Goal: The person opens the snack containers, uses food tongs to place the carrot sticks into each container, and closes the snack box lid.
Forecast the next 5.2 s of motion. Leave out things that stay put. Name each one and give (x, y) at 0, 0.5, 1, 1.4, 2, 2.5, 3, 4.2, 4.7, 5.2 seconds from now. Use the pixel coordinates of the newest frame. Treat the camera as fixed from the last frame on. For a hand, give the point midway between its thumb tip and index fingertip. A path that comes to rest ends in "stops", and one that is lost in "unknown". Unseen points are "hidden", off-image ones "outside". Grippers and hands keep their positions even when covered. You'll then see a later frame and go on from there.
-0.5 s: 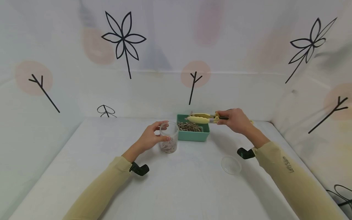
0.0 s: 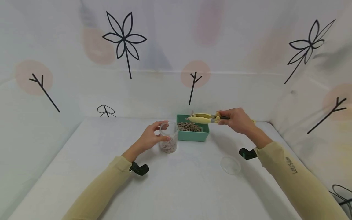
yellow food tongs: (215, 119) (214, 115) (202, 118) (197, 124) (197, 124) (202, 119) (213, 120) (207, 123) stops
bunch of brownish snack sticks: (191, 117) (189, 113) (173, 118) (169, 125) hidden hidden hidden hidden hidden hidden
right hand: (224, 118) (223, 114) (210, 116) (205, 122) (205, 123) (211, 117) (221, 119) (215, 121) stops

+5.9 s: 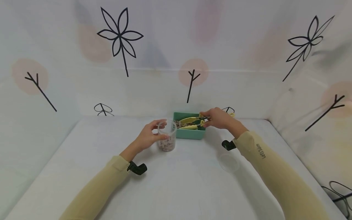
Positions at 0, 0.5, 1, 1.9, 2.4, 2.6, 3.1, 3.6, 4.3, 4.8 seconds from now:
yellow food tongs: (200, 122) (201, 124) (207, 125) (209, 117) (210, 114) (207, 110) (196, 118) (196, 118) (210, 115) (209, 115)
bunch of brownish snack sticks: hidden hidden (184, 127) (183, 117) (182, 114) (178, 112) (167, 124) hidden hidden hidden
right hand: (206, 120) (208, 123) (214, 123) (218, 116) (218, 112) (214, 109) (203, 115) (203, 116) (217, 114) (214, 115)

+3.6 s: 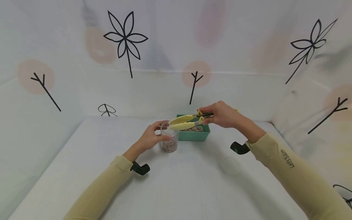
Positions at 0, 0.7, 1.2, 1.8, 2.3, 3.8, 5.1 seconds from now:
yellow food tongs: (199, 119) (212, 117) (211, 117) (212, 120) (209, 123) (210, 118) (202, 114)
bunch of brownish snack sticks: hidden hidden hidden hidden hidden (187, 118) (175, 116)
right hand: (206, 117) (220, 115) (217, 116) (217, 119) (213, 122) (218, 117) (210, 113)

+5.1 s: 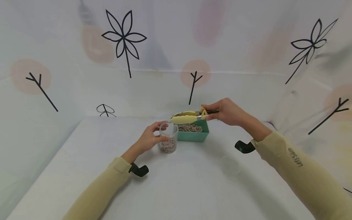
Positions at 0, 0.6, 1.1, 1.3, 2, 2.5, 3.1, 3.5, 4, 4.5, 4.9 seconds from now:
yellow food tongs: (201, 115) (192, 121) (193, 121) (198, 118) (212, 122) (208, 124) (204, 125) (206, 123) (210, 116) (209, 117) (207, 111)
bunch of brownish snack sticks: (174, 117) (165, 125) hidden hidden hidden hidden hidden hidden hidden hidden hidden
bunch of brownish snack sticks: hidden hidden hidden hidden hidden hidden (183, 127) (184, 126) (187, 117) (186, 117) (182, 111)
right hand: (209, 113) (199, 119) (201, 119) (205, 116) (218, 120) (213, 122) (210, 123) (214, 121) (218, 115) (217, 116) (215, 110)

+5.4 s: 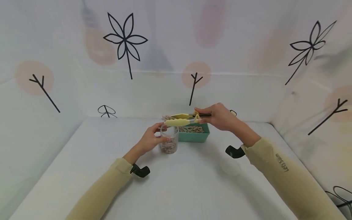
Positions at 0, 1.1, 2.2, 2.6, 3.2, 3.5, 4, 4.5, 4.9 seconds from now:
yellow food tongs: (195, 118) (196, 122) (205, 125) (202, 125) (201, 128) (202, 127) (209, 122) stops
bunch of brownish snack sticks: hidden hidden hidden hidden (183, 130) (183, 130) (185, 123) stops
right hand: (202, 116) (204, 120) (211, 123) (207, 124) (208, 126) (209, 126) (217, 120) stops

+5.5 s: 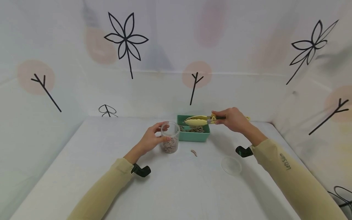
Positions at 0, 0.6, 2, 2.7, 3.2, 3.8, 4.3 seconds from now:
yellow food tongs: (211, 120) (199, 114) (190, 121) (198, 116) (213, 118) (210, 122) (207, 125)
bunch of brownish snack sticks: (186, 121) (169, 117) (167, 127) hidden hidden hidden hidden
right hand: (219, 118) (208, 112) (197, 118) (206, 114) (221, 116) (216, 121) (213, 122)

